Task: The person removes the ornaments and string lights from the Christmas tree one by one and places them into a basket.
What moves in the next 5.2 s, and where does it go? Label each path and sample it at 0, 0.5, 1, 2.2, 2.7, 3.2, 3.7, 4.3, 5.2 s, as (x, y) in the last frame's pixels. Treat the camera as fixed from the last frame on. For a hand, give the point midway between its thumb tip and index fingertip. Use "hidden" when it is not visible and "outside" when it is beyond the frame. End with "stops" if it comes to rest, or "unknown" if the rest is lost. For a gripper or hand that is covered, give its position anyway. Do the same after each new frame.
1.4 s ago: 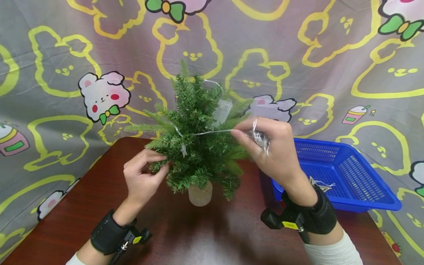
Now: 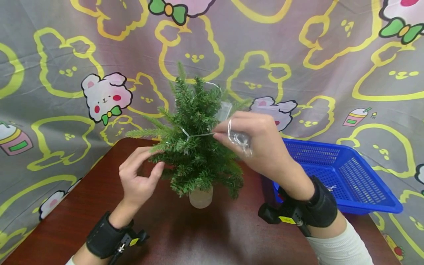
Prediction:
star string lights with clear battery box: (239, 138) (235, 140) (235, 140) (249, 136) (257, 134) (260, 134) (261, 140) (258, 139) (250, 145)
left hand: (160, 154) (145, 134) (157, 144) (165, 169) (180, 181) (194, 191) (198, 195) (194, 194) (113, 152)
right hand: (214, 136) (210, 136) (211, 136) (228, 131) (236, 128) (239, 140) (241, 148) (232, 138) (224, 149)

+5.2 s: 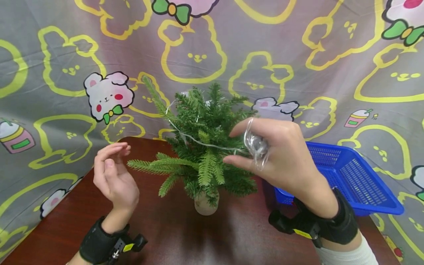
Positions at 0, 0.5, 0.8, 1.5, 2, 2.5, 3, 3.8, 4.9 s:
small artificial Christmas tree: (206, 148) (206, 148) (207, 149) (208, 148) (210, 148) (210, 148) (209, 149) (211, 150) (214, 151)
star string lights with clear battery box: (254, 145) (253, 148) (256, 148) (257, 144) (261, 145) (264, 143) (267, 142) (275, 144) (289, 142)
left hand: (117, 151) (160, 140) (173, 141) (178, 144) (176, 155) (178, 158) (176, 161) (176, 166) (180, 175)
right hand: (228, 149) (231, 151) (233, 149) (234, 147) (236, 143) (239, 140) (241, 142) (247, 151) (259, 138)

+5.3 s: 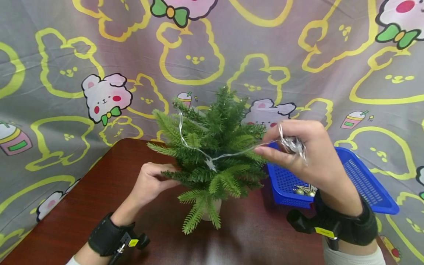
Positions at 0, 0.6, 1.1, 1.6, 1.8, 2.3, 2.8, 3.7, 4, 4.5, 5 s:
star string lights with clear battery box: (290, 144) (304, 146) (316, 141) (319, 138) (318, 138) (303, 148) (303, 152) (310, 143) (309, 145) (308, 143) (305, 138)
left hand: (181, 179) (184, 183) (190, 190) (199, 195) (202, 197) (208, 198) (211, 200) (192, 196) (151, 178) (151, 153) (170, 160)
right hand: (260, 149) (269, 136) (283, 136) (286, 126) (286, 127) (274, 161) (274, 155) (277, 139) (277, 143) (274, 142) (276, 134)

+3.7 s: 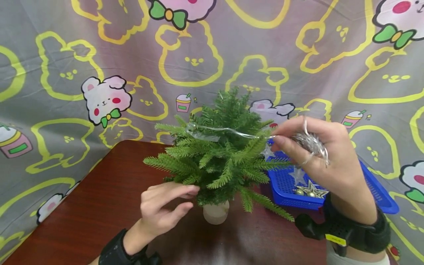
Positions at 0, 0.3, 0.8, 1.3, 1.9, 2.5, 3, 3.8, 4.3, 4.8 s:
star string lights with clear battery box: (307, 144) (306, 146) (305, 144) (303, 139) (303, 138) (312, 135) (321, 130) (345, 118) (346, 119) (334, 126)
left hand: (192, 197) (152, 180) (151, 154) (170, 162) (169, 160) (171, 166) (174, 174) (181, 191) (187, 200) (193, 205)
right hand: (276, 140) (275, 143) (273, 143) (274, 135) (277, 135) (281, 132) (289, 121) (308, 108) (307, 117) (299, 106)

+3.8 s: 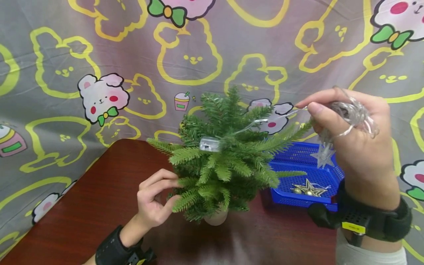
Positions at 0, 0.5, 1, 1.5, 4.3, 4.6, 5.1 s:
star string lights with clear battery box: (346, 118) (346, 118) (335, 125) (303, 132) (312, 123) (332, 125) (349, 138)
left hand: (181, 191) (187, 200) (193, 205) stops
right hand: (308, 107) (308, 116) (300, 105) (263, 121) (289, 109) (313, 108) (341, 114)

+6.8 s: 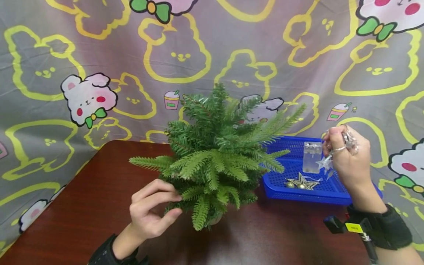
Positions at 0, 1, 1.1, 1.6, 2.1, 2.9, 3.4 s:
star string lights with clear battery box: (333, 149) (309, 158) (307, 160) (300, 163) (289, 170) (278, 177) hidden
right hand: (329, 135) (308, 147) (306, 148) (298, 154) (286, 164) (273, 175) unknown

